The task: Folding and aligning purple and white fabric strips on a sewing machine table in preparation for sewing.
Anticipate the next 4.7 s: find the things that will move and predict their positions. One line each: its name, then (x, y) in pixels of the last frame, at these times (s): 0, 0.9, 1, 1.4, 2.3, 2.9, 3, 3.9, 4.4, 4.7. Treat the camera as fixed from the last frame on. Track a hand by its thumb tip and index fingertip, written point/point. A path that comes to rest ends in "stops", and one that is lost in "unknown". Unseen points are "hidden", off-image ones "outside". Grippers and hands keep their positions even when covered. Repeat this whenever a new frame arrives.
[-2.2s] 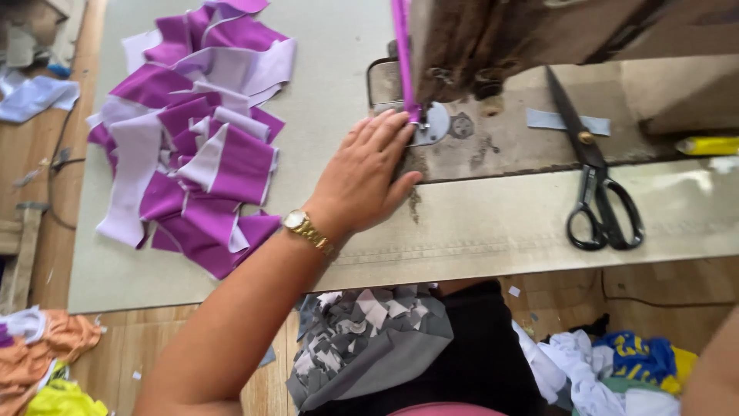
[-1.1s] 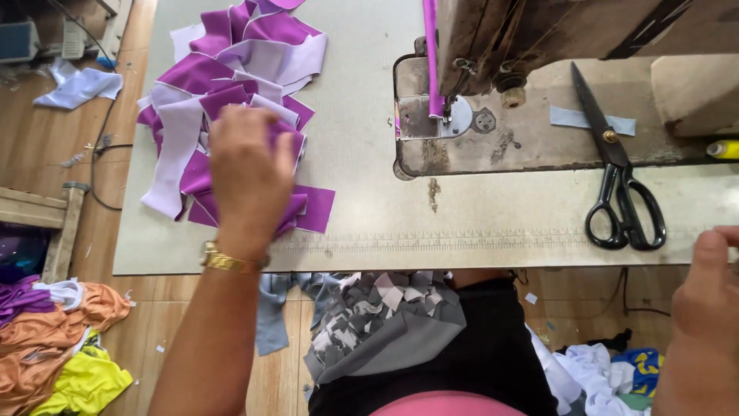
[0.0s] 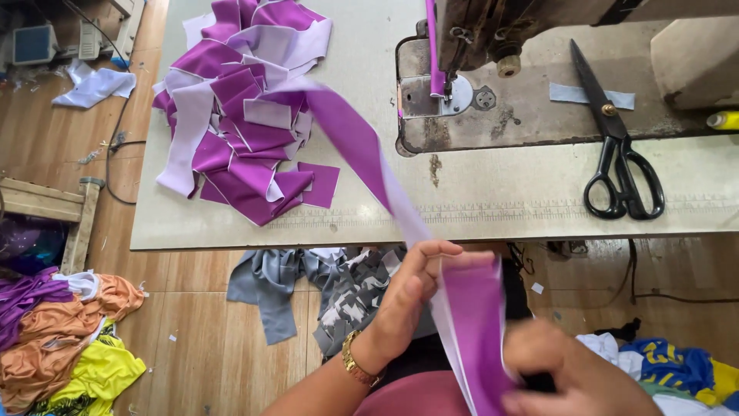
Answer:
purple and white fabric strip: (433, 254) (480, 316) (488, 308) (473, 317) (460, 289) (462, 291) (464, 294) (445, 275) (439, 259) (447, 242)
left hand: (418, 283)/(459, 255) (459, 313)/(473, 303) (458, 318)/(477, 310) (446, 311)/(463, 311) (462, 271)/(455, 279) (453, 268)/(453, 275) (454, 268)/(449, 284) (424, 236)/(418, 235) (409, 209)/(401, 208) (409, 182)/(412, 179)
right hand: (507, 403)/(504, 377) (489, 360)/(473, 286) (503, 309)/(491, 288) (491, 309)/(494, 293) (454, 321)/(495, 256) (470, 285)/(477, 280) (476, 283)/(481, 282) (456, 292)/(457, 291) (452, 297)/(471, 263) (468, 272)/(479, 258)

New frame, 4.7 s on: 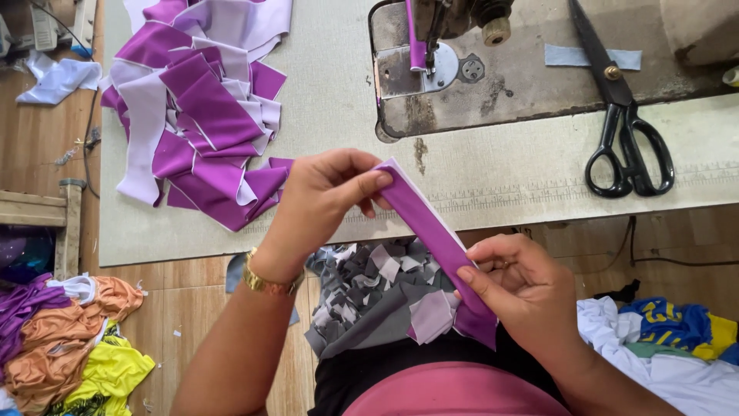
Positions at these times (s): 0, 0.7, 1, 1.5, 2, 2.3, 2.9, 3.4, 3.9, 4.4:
purple and white fabric strip: (436, 240) (438, 195) (438, 196) (438, 193) (439, 191) (439, 191) (439, 190) (439, 191) (441, 189) (444, 196)
left hand: (388, 181)/(392, 176) (429, 93)/(415, 84) (430, 100)/(421, 98) (424, 101)/(422, 86) (422, 98)/(418, 82) (420, 99)/(417, 81) (425, 101)/(417, 78) (425, 100)/(417, 78) (423, 100)/(416, 72) (396, 134)/(383, 136)
right hand: (461, 273)/(472, 259) (438, 190)/(436, 178) (439, 199)/(435, 170) (475, 106)/(442, 90) (473, 104)/(442, 83) (469, 108)/(436, 95) (472, 106)/(435, 98) (471, 104)/(435, 98) (469, 105)/(436, 95) (446, 241)/(469, 218)

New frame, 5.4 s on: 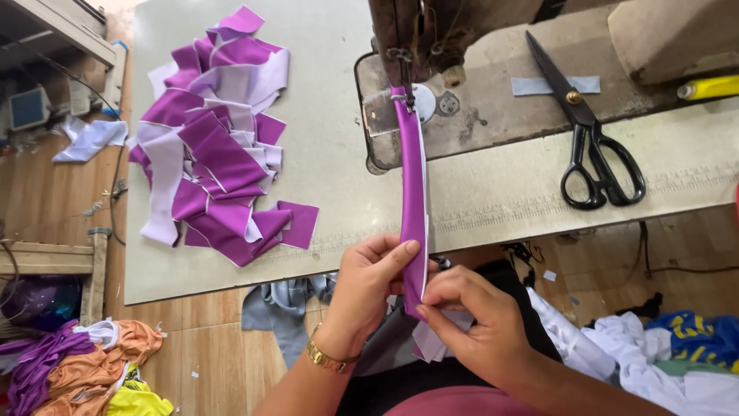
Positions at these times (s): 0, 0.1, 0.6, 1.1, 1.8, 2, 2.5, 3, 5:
purple and white fabric strip: (415, 225) (414, 224) (417, 222) (419, 212) (425, 209) stops
left hand: (417, 246)/(418, 249) (416, 249)/(418, 260) (421, 254)/(428, 264) (394, 186)/(397, 168) (419, 194)/(424, 183) (417, 194)/(422, 182) (411, 174)/(418, 162) (413, 171)/(418, 159) (411, 160)/(418, 150)
right hand: (420, 306)/(427, 308) (427, 308)/(431, 309) (437, 249)/(435, 234) (427, 224)/(416, 227) (436, 235)/(425, 235) (431, 234)/(423, 234) (453, 210)/(442, 198) unknown

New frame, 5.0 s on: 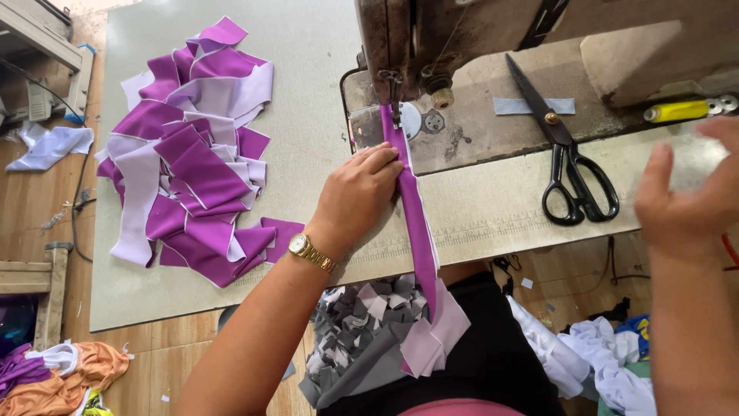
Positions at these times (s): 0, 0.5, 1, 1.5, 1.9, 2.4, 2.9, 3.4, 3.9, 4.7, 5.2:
purple and white fabric strip: (418, 229) (412, 230) (413, 243) (408, 236) (411, 226) (413, 221) (409, 216) (408, 214) (409, 217) (405, 236) (414, 238)
black tailor's scissors: (557, 133) (557, 133) (557, 133) (557, 133) (557, 133) (557, 133) (557, 133) (557, 133) (558, 123) (584, 112) (584, 112)
left hand: (401, 178)/(408, 168) (400, 233)/(412, 215) (403, 278)/(414, 273) (419, 297)/(414, 305) (383, 224)/(389, 209) (398, 229)/(411, 212) (394, 208)/(404, 180) (390, 186)/(401, 169) (418, 238)/(396, 245) (413, 322)/(425, 333) (430, 322)/(459, 345)
right hand: (657, 150)/(678, 141) (417, 266)/(426, 261) (424, 346)/(431, 339) (438, 286)/(436, 274) (419, 284)/(414, 282) (421, 288)/(416, 282) (423, 251)/(412, 242) (416, 205)/(409, 202) (536, 158)/(528, 128) (450, 281)/(456, 272) (430, 286)/(414, 277)

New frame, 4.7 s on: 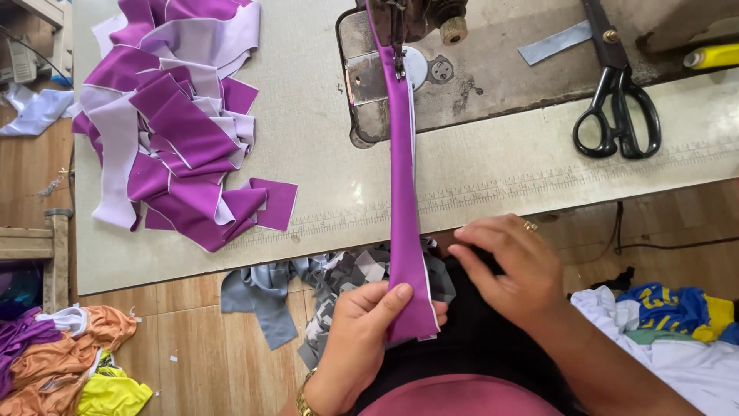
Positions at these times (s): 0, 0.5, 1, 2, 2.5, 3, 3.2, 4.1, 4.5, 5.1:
purple and white fabric strip: (404, 196) (415, 199) (419, 186) (413, 178) (417, 176) (431, 178) (411, 185) (404, 185) (407, 178) (410, 170)
left hand: (412, 289)/(424, 300) (429, 289)/(460, 313) (412, 173)/(415, 165) (402, 181)/(412, 158) (405, 141)/(407, 120) (387, 237)/(396, 199) (389, 224)/(410, 205) (411, 241)/(408, 255) (379, 206)/(374, 204) (382, 159)/(400, 143)
right hand: (452, 245)/(459, 236) (430, 250)/(413, 240) (429, 223)/(418, 232) (428, 203)/(411, 202) (427, 163)/(410, 151) (429, 242)/(447, 213) (400, 301)/(397, 291) (421, 239)/(404, 224) (415, 221)/(410, 223) (421, 239)/(414, 240)

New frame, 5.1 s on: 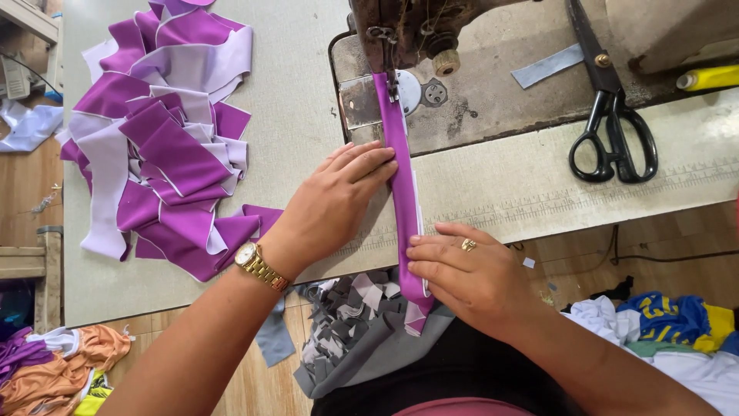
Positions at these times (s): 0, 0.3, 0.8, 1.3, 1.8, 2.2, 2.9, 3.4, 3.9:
purple and white fabric strip: (404, 196) (405, 197) (405, 195) (402, 198) (407, 192) (406, 181) (406, 202) (392, 207) (401, 211)
left hand: (376, 185)/(394, 168) (371, 175)/(393, 161) (374, 177)/(396, 169) (371, 163)/(389, 150) (353, 87)/(385, 55) (364, 85)/(361, 43) (392, 235)/(404, 216) (394, 250)/(383, 270) (391, 256)/(399, 279)
right hand: (417, 268)/(410, 269) (418, 254)/(409, 255) (418, 224)/(409, 222) (411, 198)/(405, 197) (402, 222)/(413, 189) (411, 219)/(417, 205) (411, 295)/(421, 287) (436, 266)/(445, 265) (414, 241)/(397, 237)

